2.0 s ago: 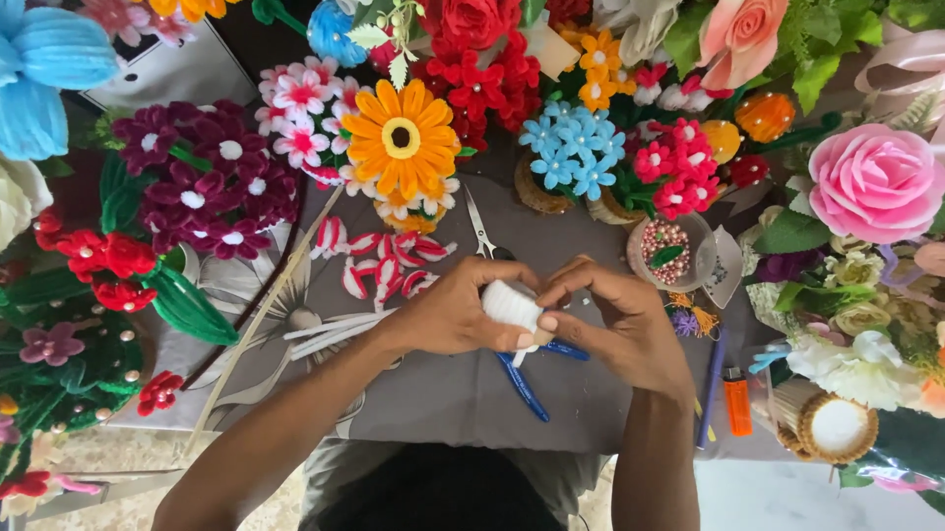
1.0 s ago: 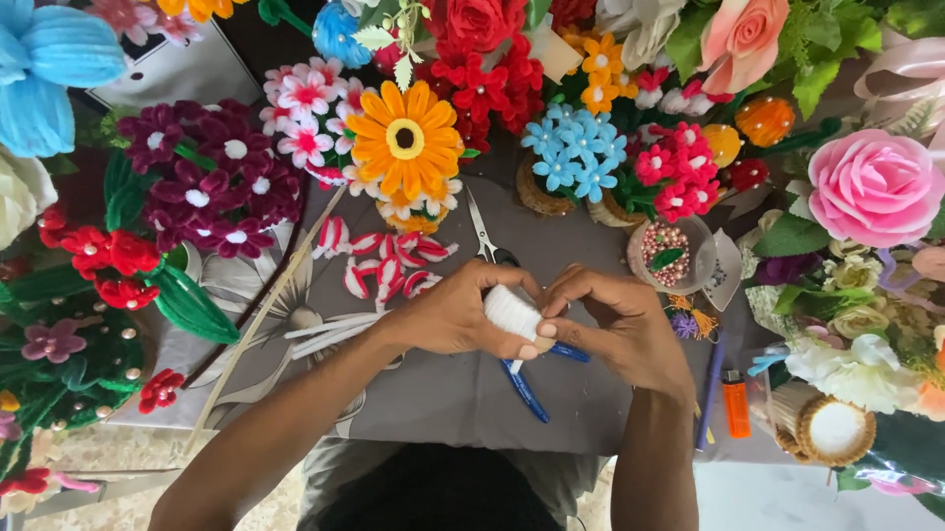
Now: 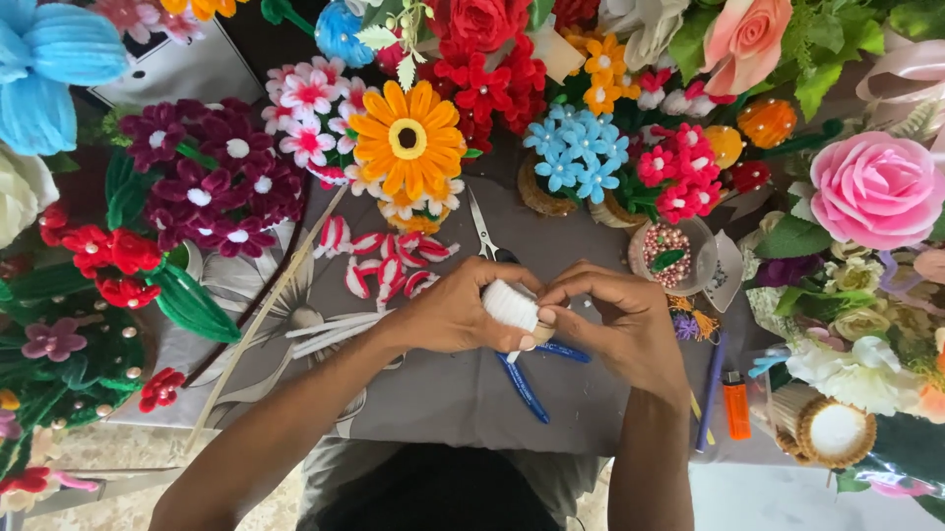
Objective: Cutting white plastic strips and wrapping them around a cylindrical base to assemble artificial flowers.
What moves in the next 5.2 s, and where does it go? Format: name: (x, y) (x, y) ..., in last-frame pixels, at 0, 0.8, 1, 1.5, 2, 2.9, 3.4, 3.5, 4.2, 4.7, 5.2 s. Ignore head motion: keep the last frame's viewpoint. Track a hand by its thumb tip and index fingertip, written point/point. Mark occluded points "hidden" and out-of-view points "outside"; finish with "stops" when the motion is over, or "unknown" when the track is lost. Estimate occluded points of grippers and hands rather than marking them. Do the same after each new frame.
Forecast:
cylindrical base wrapped in white strips: (515, 310) (508, 261) (513, 262) (533, 291) (548, 275) (547, 278) (548, 278) (548, 276) (547, 273) stops
left hand: (538, 346)/(543, 314) (536, 275)/(539, 225) (532, 269)/(546, 225) (537, 291)/(548, 244) (553, 305)/(550, 267) (548, 295)/(538, 280) (551, 295)/(548, 268) (548, 292)/(546, 270) (550, 290)/(539, 265) (547, 287)/(530, 260) (547, 286)/(526, 260)
right hand: (540, 317)/(541, 311) (527, 294)/(517, 295) (531, 290)/(524, 296) (561, 302)/(560, 315) (580, 290)/(576, 297) (576, 291)/(573, 301) (576, 290)/(572, 301) (575, 289)/(572, 299) (577, 286)/(574, 294) (573, 281)/(571, 293) (572, 281)/(570, 289)

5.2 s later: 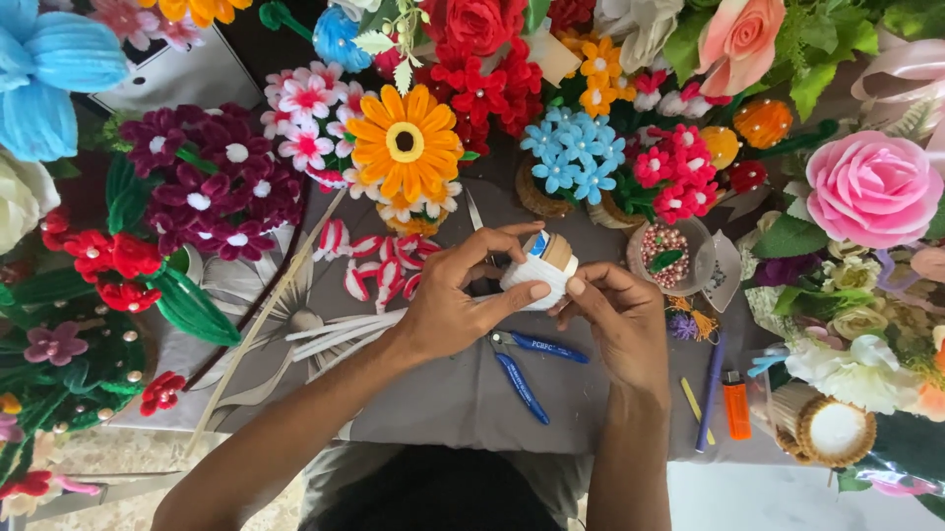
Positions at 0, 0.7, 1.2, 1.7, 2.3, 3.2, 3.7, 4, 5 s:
cylindrical base wrapped in white strips: (540, 270) (539, 270) (538, 271) (526, 285) (519, 270) (523, 262) (528, 271) (533, 278) (539, 282)
left hand: (544, 285)/(523, 260) (545, 281)/(544, 266) (546, 284)/(538, 217) (536, 298)/(544, 247) (530, 272)/(523, 224) (541, 283)/(530, 226) (544, 293)/(534, 233) (546, 303)/(546, 242) (550, 313)/(550, 250)
right hand: (570, 280)/(568, 289) (567, 280)/(565, 290) (566, 283)/(563, 291) (554, 296)/(548, 311) (557, 286)/(569, 273) (550, 281)/(551, 278) (571, 280)/(549, 292) (565, 286)/(552, 295) (571, 298)/(568, 297)

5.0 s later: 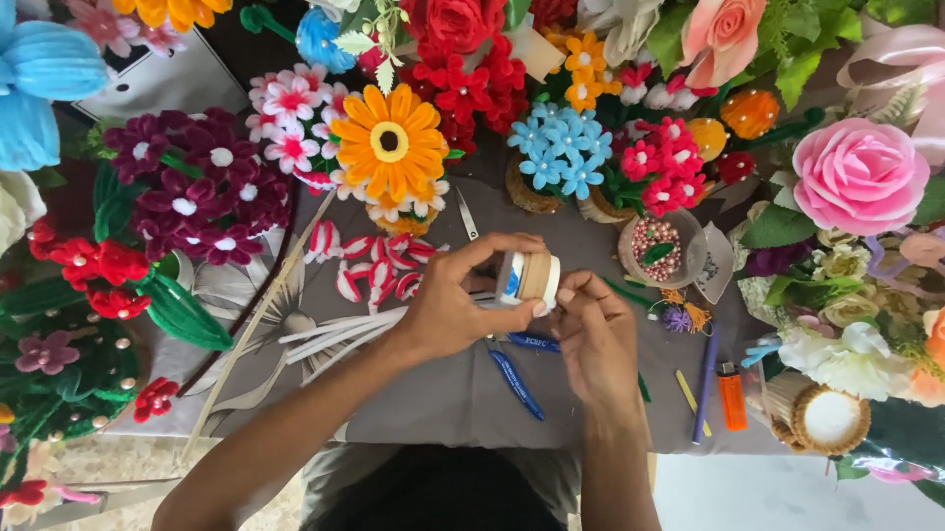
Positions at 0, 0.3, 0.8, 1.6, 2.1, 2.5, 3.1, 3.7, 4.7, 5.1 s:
cylindrical base wrapped in white strips: (529, 279) (526, 277) (520, 275) (510, 255) (507, 250) (510, 252) (516, 256) stops
blue-handled cutting pliers: (521, 357) (521, 357) (521, 357) (526, 353) (562, 354) (558, 317) (557, 326) (608, 340) (636, 328) (636, 328)
left hand: (540, 309)/(537, 246) (538, 302)/(536, 240) (534, 298)/(530, 239) (523, 273)/(517, 224) (518, 262)/(506, 217) (524, 270)/(512, 220) (528, 278)/(520, 228) stops
right hand: (562, 293)/(559, 293) (570, 295)/(552, 291) (549, 299)/(555, 301) (525, 397)/(551, 337) (572, 372)/(549, 342) (557, 339)/(530, 322) (560, 331)/(532, 344) (595, 343)/(590, 332) (558, 307)/(566, 298) (543, 290)/(555, 284)

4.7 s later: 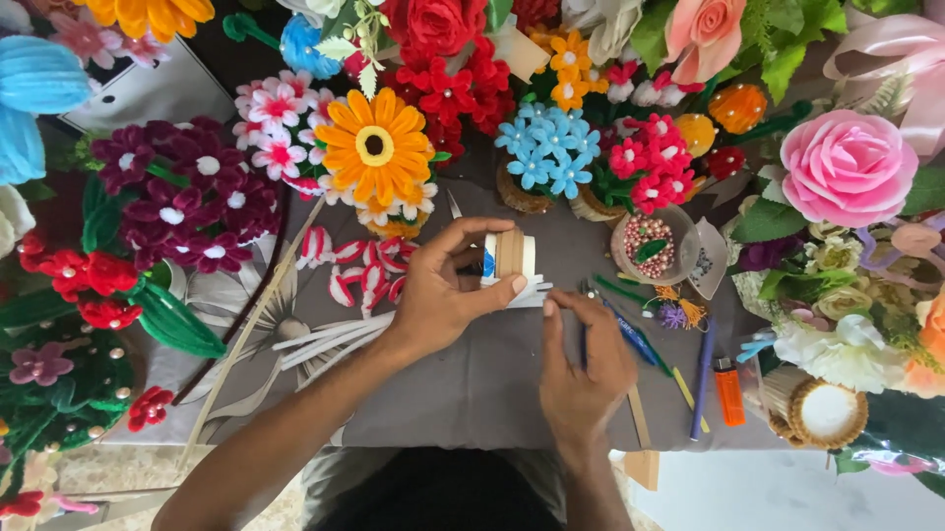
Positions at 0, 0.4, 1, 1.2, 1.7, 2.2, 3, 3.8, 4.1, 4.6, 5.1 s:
cylindrical base wrapped in white strips: (508, 258) (508, 260) (511, 264) (513, 269) (514, 268) (479, 249) (477, 247) (482, 262) (493, 270) (481, 256) (488, 262)
bunch of white strips: (351, 332) (351, 332) (351, 332) (351, 332) (351, 332) (346, 332) (455, 306) (514, 300) (477, 306) stops
single long white strip: hidden hidden hidden hidden hidden hidden hidden hidden (558, 331) (547, 393) (525, 336)
left hand: (522, 283)/(510, 230) (521, 282)/(511, 231) (525, 288)/(514, 232) (528, 293)/(520, 237) (534, 310)/(519, 214) (499, 263)/(501, 209) (504, 266)/(502, 213) (511, 295)/(509, 226) (516, 296)/(527, 244) (502, 275)/(519, 228) (504, 274)/(515, 237)
right hand: (551, 307)/(559, 299) (535, 291)/(547, 285) (538, 283)/(536, 285) (540, 286)/(534, 295) (550, 284)/(543, 296) (510, 299)/(504, 295) (488, 319)/(491, 314) (570, 305)/(569, 299) (566, 353)/(561, 332) (564, 401)/(555, 421) (520, 342)/(515, 332)

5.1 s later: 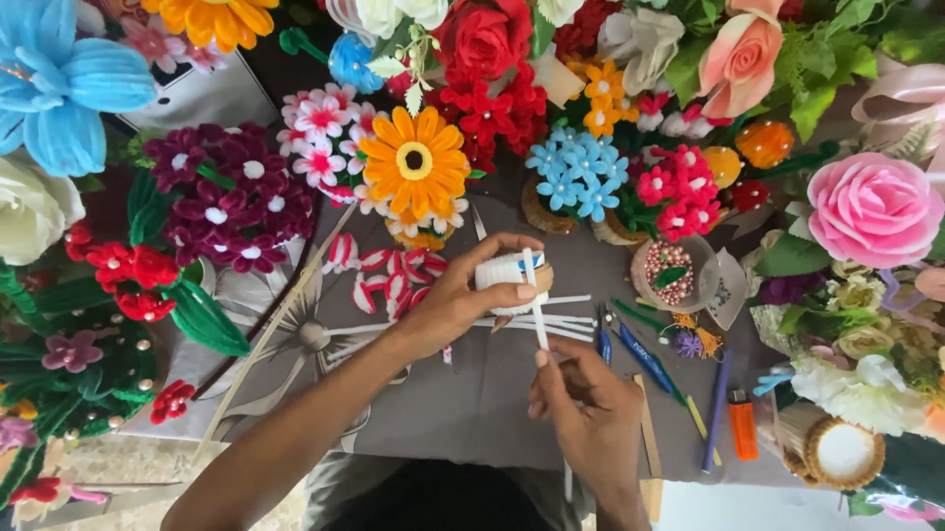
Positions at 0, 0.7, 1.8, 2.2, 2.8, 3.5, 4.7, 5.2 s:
single long white strip: (545, 354) (547, 384) (547, 387) (541, 390) (528, 389) stops
left hand: (529, 292)/(541, 256) (540, 294)/(543, 261) (538, 295)/(540, 264) (534, 293)/(539, 265) (536, 295)/(543, 266) (538, 314)/(545, 274) (521, 274)/(525, 248) (510, 260)/(528, 247)
right hand: (541, 360)/(535, 350) (533, 313)/(523, 333) (532, 312)/(523, 338) (530, 312)/(521, 333) (549, 306)/(543, 293) (539, 296)/(534, 283) (521, 313)/(519, 318) (523, 304)/(512, 309)

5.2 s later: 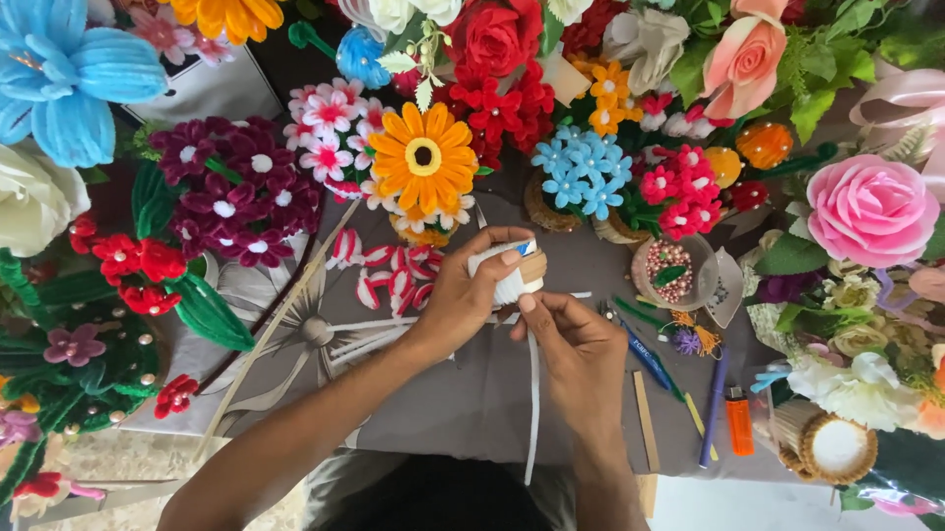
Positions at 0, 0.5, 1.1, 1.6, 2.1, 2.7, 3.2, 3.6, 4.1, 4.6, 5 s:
cylindrical base wrapped in white strips: (508, 270) (529, 310) (519, 289) (521, 294) (520, 291) (522, 286) (517, 279) stops
blue-handled cutting pliers: (632, 342) (632, 342) (632, 342) (620, 344) (625, 346) (571, 393) (562, 368) (591, 404) (579, 383) (543, 390) (557, 341)
single long white strip: (534, 388) (613, 390) (620, 319) (624, 323) (624, 321) (625, 315) stops
left hand: (513, 257)/(532, 244) (541, 313)/(556, 273) (534, 288)/(539, 262) (538, 292)/(541, 265) (536, 290)/(539, 263) (538, 286)/(537, 258) (531, 280)/(530, 248) (530, 280)/(533, 251) (529, 277)/(540, 255) (527, 276)/(539, 253) (540, 291)/(537, 248)
right hand: (527, 300)/(515, 305) (560, 321)/(552, 332) (575, 383)/(590, 383) (600, 374)/(645, 363) (604, 374)/(654, 351) (572, 349)/(553, 380) (534, 356)/(533, 364) (585, 359)/(576, 403) (555, 357)/(568, 390) (528, 381)/(511, 362) (551, 348)/(530, 359)

